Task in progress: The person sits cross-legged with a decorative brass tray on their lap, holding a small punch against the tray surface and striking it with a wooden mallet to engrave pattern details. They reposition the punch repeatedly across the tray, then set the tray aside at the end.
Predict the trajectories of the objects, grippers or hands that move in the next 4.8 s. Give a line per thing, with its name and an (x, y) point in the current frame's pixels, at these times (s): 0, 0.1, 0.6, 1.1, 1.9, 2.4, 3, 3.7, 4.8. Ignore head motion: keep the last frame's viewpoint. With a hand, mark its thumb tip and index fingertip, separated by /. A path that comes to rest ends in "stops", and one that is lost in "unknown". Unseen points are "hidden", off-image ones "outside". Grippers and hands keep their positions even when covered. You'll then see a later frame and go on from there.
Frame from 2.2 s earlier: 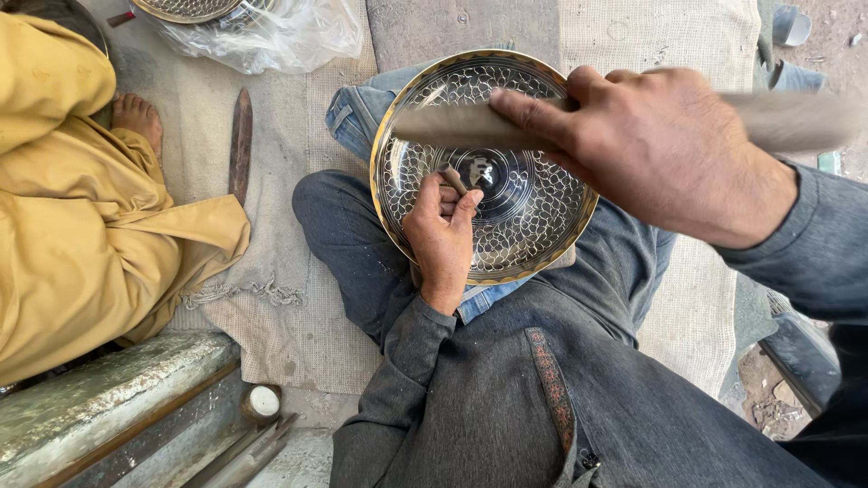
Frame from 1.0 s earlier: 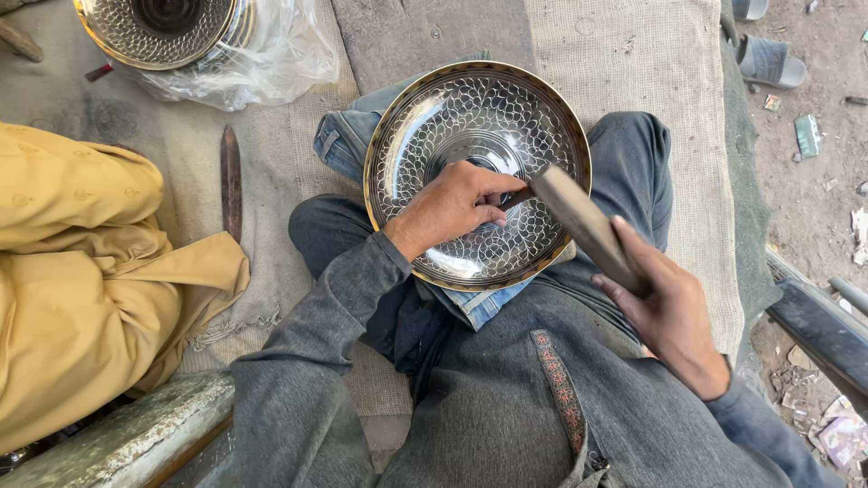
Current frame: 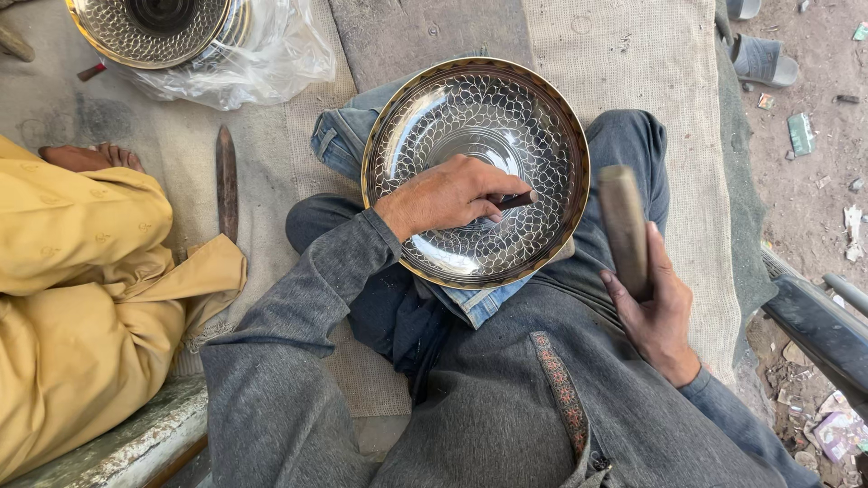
wooden mallet stick: (629, 247) (621, 248) (600, 244) (588, 186) (565, 131) (571, 111) (566, 102) (578, 96) (584, 130)
small metal punch: (514, 201) (515, 202) (511, 198) (484, 180) (421, 203) (412, 229) (410, 216) (417, 205) (466, 168)
left hand: (505, 220)/(535, 199) (504, 219)/(533, 198) (502, 217)/(526, 188) (486, 205)/(492, 167) (445, 209)/(428, 202) (438, 221)/(419, 232) (436, 209)/(416, 210) (444, 200)/(426, 206) (483, 193)/(475, 162)
right hand: (601, 276)/(655, 221) (596, 280)/(628, 225) (594, 265)/(624, 210) (583, 225)/(592, 150) (526, 179)/(467, 134) (484, 169)/(408, 174) (513, 146)/(421, 140) (491, 145)/(412, 132) (589, 183)/(566, 108)

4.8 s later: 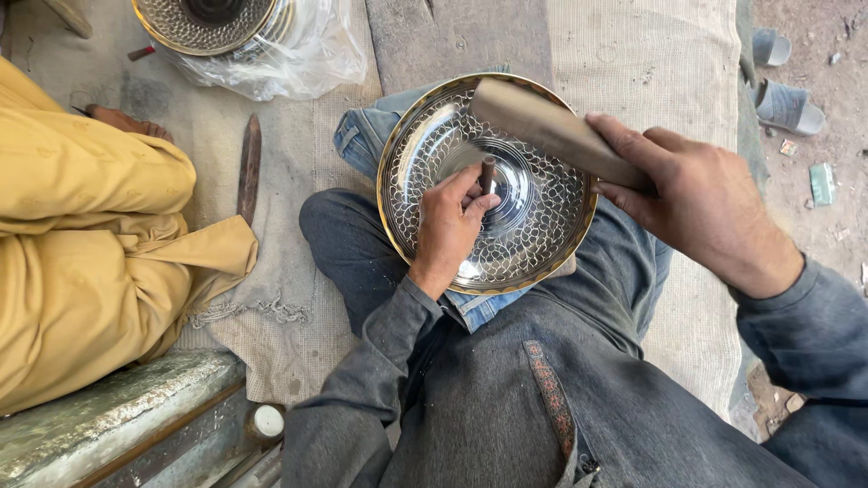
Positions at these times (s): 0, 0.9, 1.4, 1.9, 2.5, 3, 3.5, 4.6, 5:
wooden mallet stick: (604, 149) (638, 244) (638, 257) (615, 264) (626, 234) (601, 148) (621, 139) (573, 158) (652, 151)
small metal punch: (487, 176) (529, 204) (526, 192) (530, 205) (522, 193) (489, 176) (456, 178) (395, 237) (458, 181)
left hand: (500, 202)/(496, 171) (521, 222)/(544, 193) (518, 216)/(542, 185) (518, 215)/(548, 200) (515, 211)/(542, 185) (497, 200)/(494, 162) (471, 190)/(457, 171) (416, 250)/(400, 217) (467, 205)/(461, 159)
right hand: (603, 201)/(589, 127) (606, 276)/(649, 213) (602, 292)/(652, 233) (605, 289)/(647, 242) (608, 273)/(640, 209) (598, 204)/(583, 132) (559, 172)/(506, 116) (573, 204)/(585, 142) (628, 177)/(660, 112)

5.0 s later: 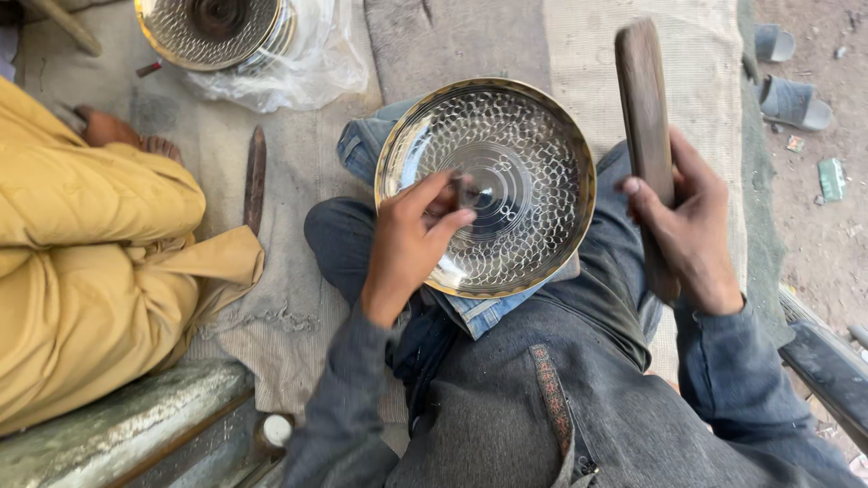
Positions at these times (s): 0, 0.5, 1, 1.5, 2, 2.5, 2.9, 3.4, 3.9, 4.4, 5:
wooden mallet stick: (650, 160) (644, 253) (622, 258) (657, 202) (609, 144) (654, 151) (676, 199) (644, 253) (643, 280) (618, 301) (600, 181)
small metal punch: (461, 194) (534, 199) (540, 206) (516, 181) (487, 181) (492, 188) (508, 186) (536, 201) (545, 220) (541, 240) (383, 202)
left hand: (470, 217)/(464, 173) (522, 214)/(553, 188) (531, 217)/(560, 197) (521, 208)/(527, 169) (503, 198)/(490, 173) (508, 201)/(492, 170) (519, 209)/(513, 172) (529, 224)/(550, 191) (526, 233)/(561, 214) (529, 240)/(562, 236) (407, 203)/(386, 190)
right hand: (627, 186)/(656, 122) (627, 278)/(668, 229) (610, 290)/(634, 241) (637, 230)/(635, 175) (592, 179)/(562, 104) (592, 181)/(562, 122) (637, 232)/(620, 164) (623, 295)/(648, 223) (617, 308)/(669, 259) (603, 319)/(626, 273) (583, 222)/(609, 173)

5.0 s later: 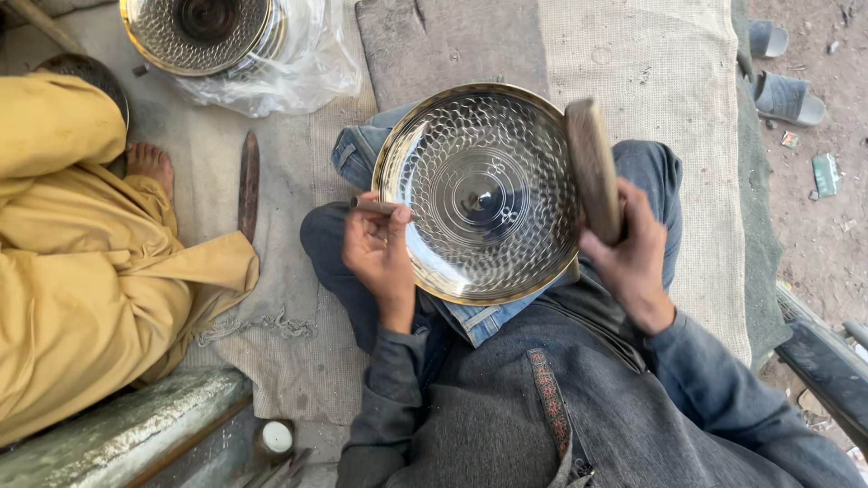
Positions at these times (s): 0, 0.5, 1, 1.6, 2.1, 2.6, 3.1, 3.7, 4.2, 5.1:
wooden mallet stick: (598, 183) (606, 151) (611, 155) (610, 189) (613, 268) (611, 248) (624, 167) (579, 150) (626, 149) (631, 202)
small metal punch: (378, 206) (440, 202) (444, 203) (481, 195) (516, 220) (508, 209) (456, 197) (439, 207) (452, 202) (502, 209)
left hand: (404, 207)/(381, 194) (465, 208)/(445, 207) (466, 211)/(437, 193) (488, 216)/(483, 178) (504, 236)/(530, 213) (502, 230)/(521, 203) (475, 209)/(462, 194) (466, 211)/(440, 207) (474, 215)/(454, 194) (503, 228)/(515, 194)
right hand: (581, 224)/(607, 175) (584, 185)/(581, 108) (535, 195)/(489, 147) (588, 214)/(580, 143) (604, 290)/(622, 239) (602, 280)/(619, 221) (572, 194)/(534, 149) (515, 186)/(475, 131) (533, 183)/(492, 137) (610, 251)/(640, 173)

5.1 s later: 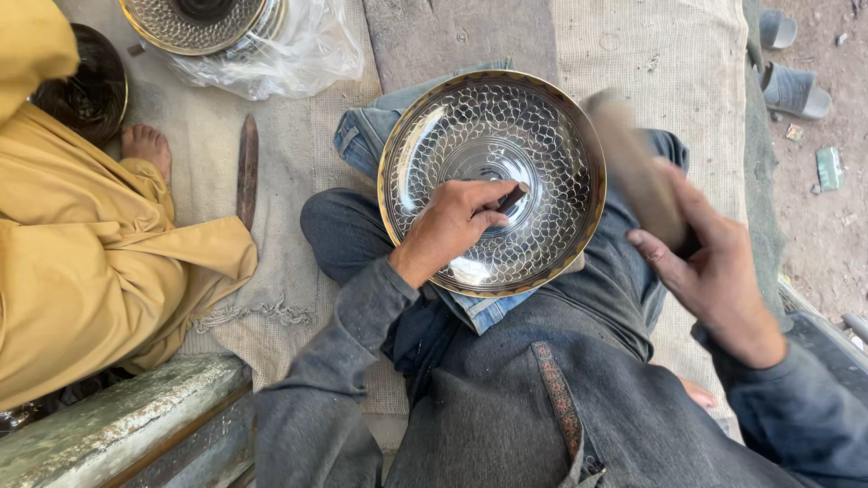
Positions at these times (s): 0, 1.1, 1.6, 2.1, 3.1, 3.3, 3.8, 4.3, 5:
wooden mallet stick: (651, 190) (635, 271) (632, 257) (623, 226) (596, 114) (582, 113) (601, 99) (612, 103) (666, 125)
small metal punch: (511, 198) (523, 207) (523, 210) (511, 195) (446, 195) (437, 202) (437, 198) (442, 195) (473, 185)
left hand: (512, 218)/(525, 181) (513, 224)/(543, 199) (510, 227)/(540, 202) (510, 218)/(527, 182) (469, 204)/(448, 192) (465, 206)/(441, 204) (462, 196)/(429, 182) (470, 197)/(441, 187) (493, 199)/(476, 170)
right hand: (627, 241)/(661, 159) (611, 296)/(659, 245) (612, 291)/(659, 234) (611, 260)/(637, 186) (537, 156)/(482, 109) (514, 168)/(456, 120) (537, 127)/(454, 109) (533, 136)/(454, 111) (599, 169)/(545, 122)

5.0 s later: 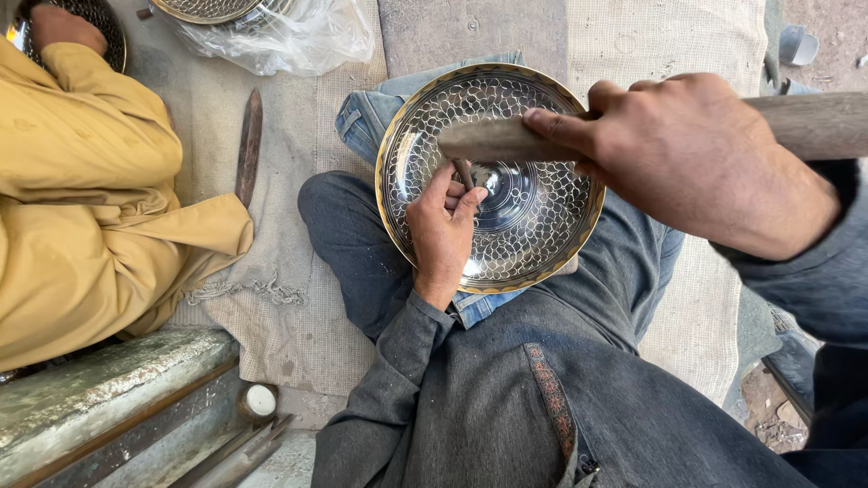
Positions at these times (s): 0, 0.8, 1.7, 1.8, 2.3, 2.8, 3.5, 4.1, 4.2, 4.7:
engraved brass tray: (490, 178) (490, 178) (490, 178) (490, 178) (490, 178) (490, 178) (490, 178) (490, 178) (490, 178) (469, 127)
wooden mallet stick: (651, 133) (681, 257) (666, 312) (672, 320) (666, 312) (653, 246) (654, 103) (631, 104) (602, 119) (571, 121)
small metal punch: (465, 175) (562, 211) (566, 245) (566, 251) (561, 247) (550, 207) (468, 153) (426, 149) (392, 126) (409, 183)
left hand: (484, 191)/(469, 160) (556, 232)/(583, 197) (551, 260)/(587, 242) (547, 263)/(586, 243) (545, 261)/(579, 247) (545, 231)/(562, 197) (487, 172)/(472, 144) (449, 157)/(430, 137) (418, 140)/(398, 120) (435, 187)/(417, 170)
right hand: (583, 170)/(536, 119) (666, 302)/(692, 228) (642, 340)/(703, 296) (640, 341)/(709, 306) (636, 340)/(697, 296) (644, 287)/(660, 220) (585, 151)/(546, 82) (563, 150)/(525, 98) (571, 169)/(548, 67) (575, 178)/(596, 117)

